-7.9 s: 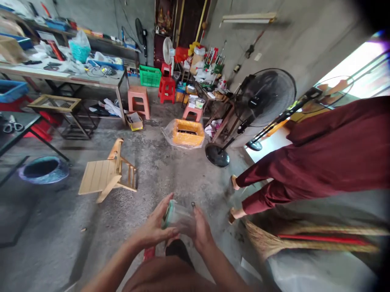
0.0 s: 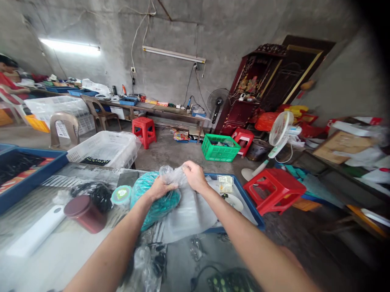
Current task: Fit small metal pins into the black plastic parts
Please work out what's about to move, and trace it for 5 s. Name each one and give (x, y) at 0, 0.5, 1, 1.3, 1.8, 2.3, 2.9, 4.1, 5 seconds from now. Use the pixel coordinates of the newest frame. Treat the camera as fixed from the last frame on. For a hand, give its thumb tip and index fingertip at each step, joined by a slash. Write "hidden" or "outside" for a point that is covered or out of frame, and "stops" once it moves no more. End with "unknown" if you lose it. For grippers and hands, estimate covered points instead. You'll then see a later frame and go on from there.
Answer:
left hand: (176, 184)/(177, 180) (174, 185)/(176, 182) (175, 187)/(175, 188) (173, 188)/(174, 185) (167, 186)/(168, 185) (169, 186)/(168, 185) (168, 184)/(168, 181) (170, 186)/(169, 183) (172, 187)/(171, 183)
right hand: (184, 167)/(180, 168) (186, 169)/(183, 170) (194, 184)/(194, 187) (192, 195)/(193, 200) unknown

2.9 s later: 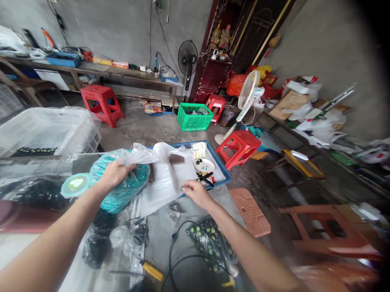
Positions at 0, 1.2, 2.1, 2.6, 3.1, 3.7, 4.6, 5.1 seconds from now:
clear bag of teal parts: (121, 179) (119, 179) (115, 182) (114, 182) (115, 182) (114, 182) stops
thin rubber band: (181, 193) (180, 198) hidden hidden (143, 172) (143, 171) (143, 169) hidden
right hand: (183, 188)/(182, 192) (182, 198)/(182, 200) (136, 167)/(137, 169) (141, 168)/(144, 168) (146, 168)/(147, 166) (147, 164)/(148, 169) (143, 170)/(139, 163) (126, 177)/(125, 167)

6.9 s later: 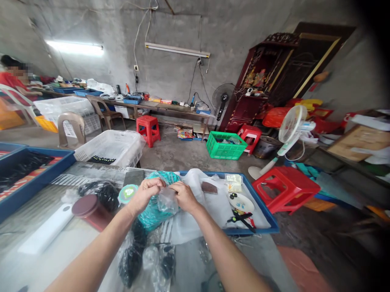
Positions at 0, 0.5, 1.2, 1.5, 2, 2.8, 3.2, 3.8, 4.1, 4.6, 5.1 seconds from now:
thin rubber band: hidden hidden (162, 207) (160, 205) (167, 197) (178, 188) hidden hidden hidden hidden (182, 188)
left hand: (162, 189)/(158, 196) (162, 207)/(150, 214) (167, 216)/(164, 219) (160, 208)/(155, 217) (153, 204)/(160, 201) (178, 192)/(178, 190) (177, 190)/(178, 191) (177, 192)/(178, 196) (179, 194)/(178, 198) (176, 193)/(178, 192) (175, 193)/(178, 192)
right hand: (172, 193)/(165, 195) (176, 193)/(167, 190) (176, 193)/(171, 189) (180, 192)/(175, 189) (181, 184)/(177, 182) (180, 184)/(181, 185) (181, 188)/(179, 192) (192, 187)/(191, 187) (190, 183)/(189, 182) (189, 188)/(187, 189) (189, 181)/(189, 185)

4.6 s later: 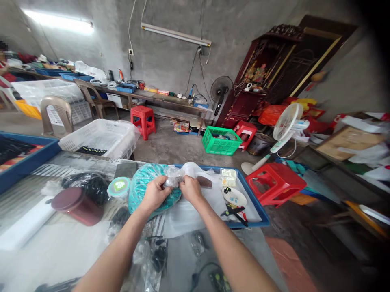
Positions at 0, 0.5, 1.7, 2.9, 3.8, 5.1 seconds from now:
left hand: (170, 186)/(171, 185) (168, 186)/(172, 186) (169, 188)/(167, 190) (168, 183)/(162, 192) (168, 182)/(162, 193) (159, 185)/(159, 192)
right hand: (183, 182)/(181, 182) (184, 174)/(184, 178) unknown

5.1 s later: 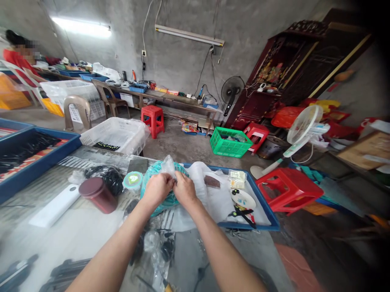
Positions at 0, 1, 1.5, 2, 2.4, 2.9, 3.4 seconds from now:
left hand: (171, 181)/(169, 187) (163, 170)/(163, 173) (169, 178)/(169, 183) (138, 247)/(138, 245) outside outside unknown
right hand: (175, 181)/(171, 179) (180, 191)/(178, 194) (181, 186)/(180, 180) (221, 236)/(219, 224) outside outside outside

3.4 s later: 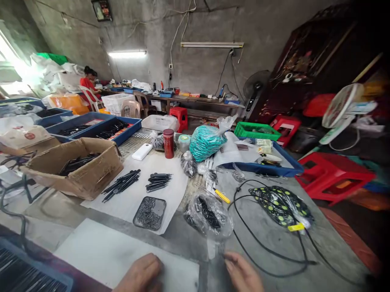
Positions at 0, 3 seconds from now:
left hand: (158, 284)/(163, 281) (130, 182)/(131, 182)

